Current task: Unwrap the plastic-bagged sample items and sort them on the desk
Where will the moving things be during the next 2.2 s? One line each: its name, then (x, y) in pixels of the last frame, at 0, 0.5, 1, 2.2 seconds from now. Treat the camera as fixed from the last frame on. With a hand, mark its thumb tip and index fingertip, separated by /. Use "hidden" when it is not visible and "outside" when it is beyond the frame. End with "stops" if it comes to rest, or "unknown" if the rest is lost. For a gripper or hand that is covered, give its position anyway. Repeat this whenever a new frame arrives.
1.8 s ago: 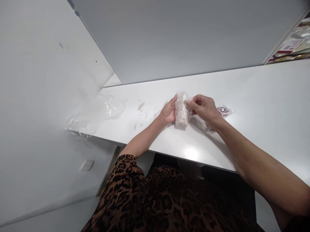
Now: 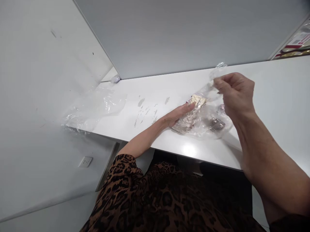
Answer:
gold and red sachets: hidden (182, 104) (159, 98) (176, 104)
clear plastic wrap of gold sachets: (207, 115) (194, 110) (172, 114) (173, 137)
right hand: (214, 79)/(216, 83) (188, 98)/(192, 95) (180, 135)/(180, 135) (179, 107)/(188, 109)

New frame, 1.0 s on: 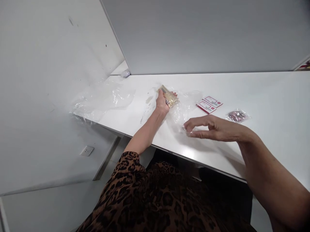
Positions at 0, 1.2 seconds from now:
gold and red sachets: (169, 97) (189, 104)
clear plastic wrap of gold sachets: (180, 115) (180, 137)
left hand: (160, 89)/(172, 88) (187, 93)/(191, 96)
right hand: (189, 136)/(188, 137) (191, 107)/(199, 112)

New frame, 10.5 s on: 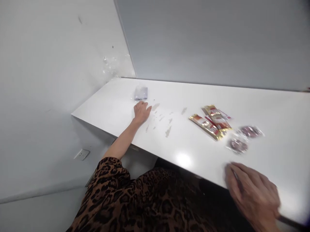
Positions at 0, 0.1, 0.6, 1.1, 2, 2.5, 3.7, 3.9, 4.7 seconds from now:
gold and red sachets: (212, 122) (212, 122) (212, 122) (212, 122) (212, 122) (212, 122) (209, 128) (209, 128) (237, 119)
round pink item in clear packet: (250, 131) (250, 131) (250, 131) (260, 131) outside hidden hidden hidden hidden
round pink item in clear packet: (238, 144) (238, 144) (231, 144) (251, 134) outside hidden hidden hidden hidden
left hand: (149, 106)/(148, 104) (152, 108)/(151, 105) (227, 126)/(227, 116) (227, 126)/(225, 118) (223, 126)/(222, 118) (224, 125)/(223, 118) (203, 98)/(206, 98) (203, 98)/(206, 98) (222, 105)/(207, 119)
right hand: (224, 174)/(226, 158) (230, 174)/(225, 161) (231, 150)/(228, 140) (254, 129)/(260, 132) outside unknown

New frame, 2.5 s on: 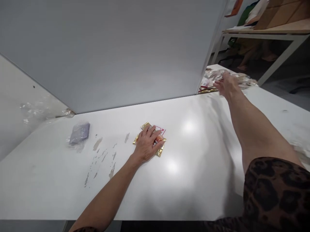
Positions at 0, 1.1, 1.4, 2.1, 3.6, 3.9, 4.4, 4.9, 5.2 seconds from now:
gold and red sachets: (157, 142) (154, 147) (153, 148) (165, 134) (204, 81) hidden hidden hidden hidden
red and white flat packet: (160, 131) (160, 131) (160, 131) (160, 131) (160, 131) (160, 131) (175, 143) (172, 151) (151, 155)
left hand: (162, 141)/(161, 133) (138, 122)/(143, 119) (138, 123)/(143, 120) (152, 125)/(149, 140) (148, 129)/(147, 128) stops

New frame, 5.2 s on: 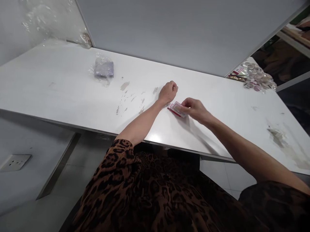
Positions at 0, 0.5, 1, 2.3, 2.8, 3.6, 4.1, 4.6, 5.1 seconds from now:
red and white flat packet: (179, 108) (175, 113) (172, 118) (216, 109) hidden hidden hidden hidden hidden
red and white flat packet: (174, 112) (173, 116) (172, 120) (213, 111) hidden hidden hidden hidden hidden
purple square packet: (104, 68) (104, 68) (104, 68) (104, 68) (104, 68) (104, 68) (127, 72) (148, 75) (186, 94)
clear plastic wrap of purple packet: (103, 68) (103, 68) (103, 68) (103, 68) (103, 68) (103, 68) (126, 71) (148, 73) (186, 93)
left hand: (175, 87)/(176, 89) (175, 87)/(176, 89) (174, 88)/(176, 89) (184, 93)/(184, 93) (184, 95)/(182, 91) (183, 95)/(184, 93) (118, 69)/(106, 60) (148, 83)/(141, 69) (181, 91)/(178, 88)
right hand: (174, 107)/(184, 108) (169, 119)/(173, 108) (175, 121)/(171, 110) (212, 111)/(219, 116) unknown

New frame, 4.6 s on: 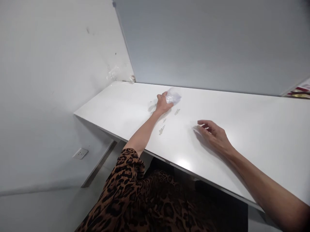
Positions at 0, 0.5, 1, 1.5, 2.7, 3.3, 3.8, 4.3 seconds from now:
purple square packet: (173, 98) (212, 115) (221, 113) (217, 115) (207, 109) (211, 124) (209, 115) (213, 114)
clear plastic wrap of purple packet: (173, 96) (212, 115) (217, 109) (216, 111) (230, 112) (223, 143) (217, 139) (221, 141)
left hand: (172, 104)/(167, 93) (205, 113)/(203, 109) (189, 96)/(197, 106) (209, 110)/(199, 115) (203, 107)/(201, 107) (211, 116)/(207, 117) (202, 107)/(204, 110) (216, 117)/(211, 110)
right hand: (198, 126)/(198, 123) (224, 115)/(226, 109) (231, 111)/(229, 118) (225, 112)/(226, 121) (240, 114)/(244, 115) (229, 116)/(231, 110) (211, 127)/(209, 116) (213, 122)/(214, 122)

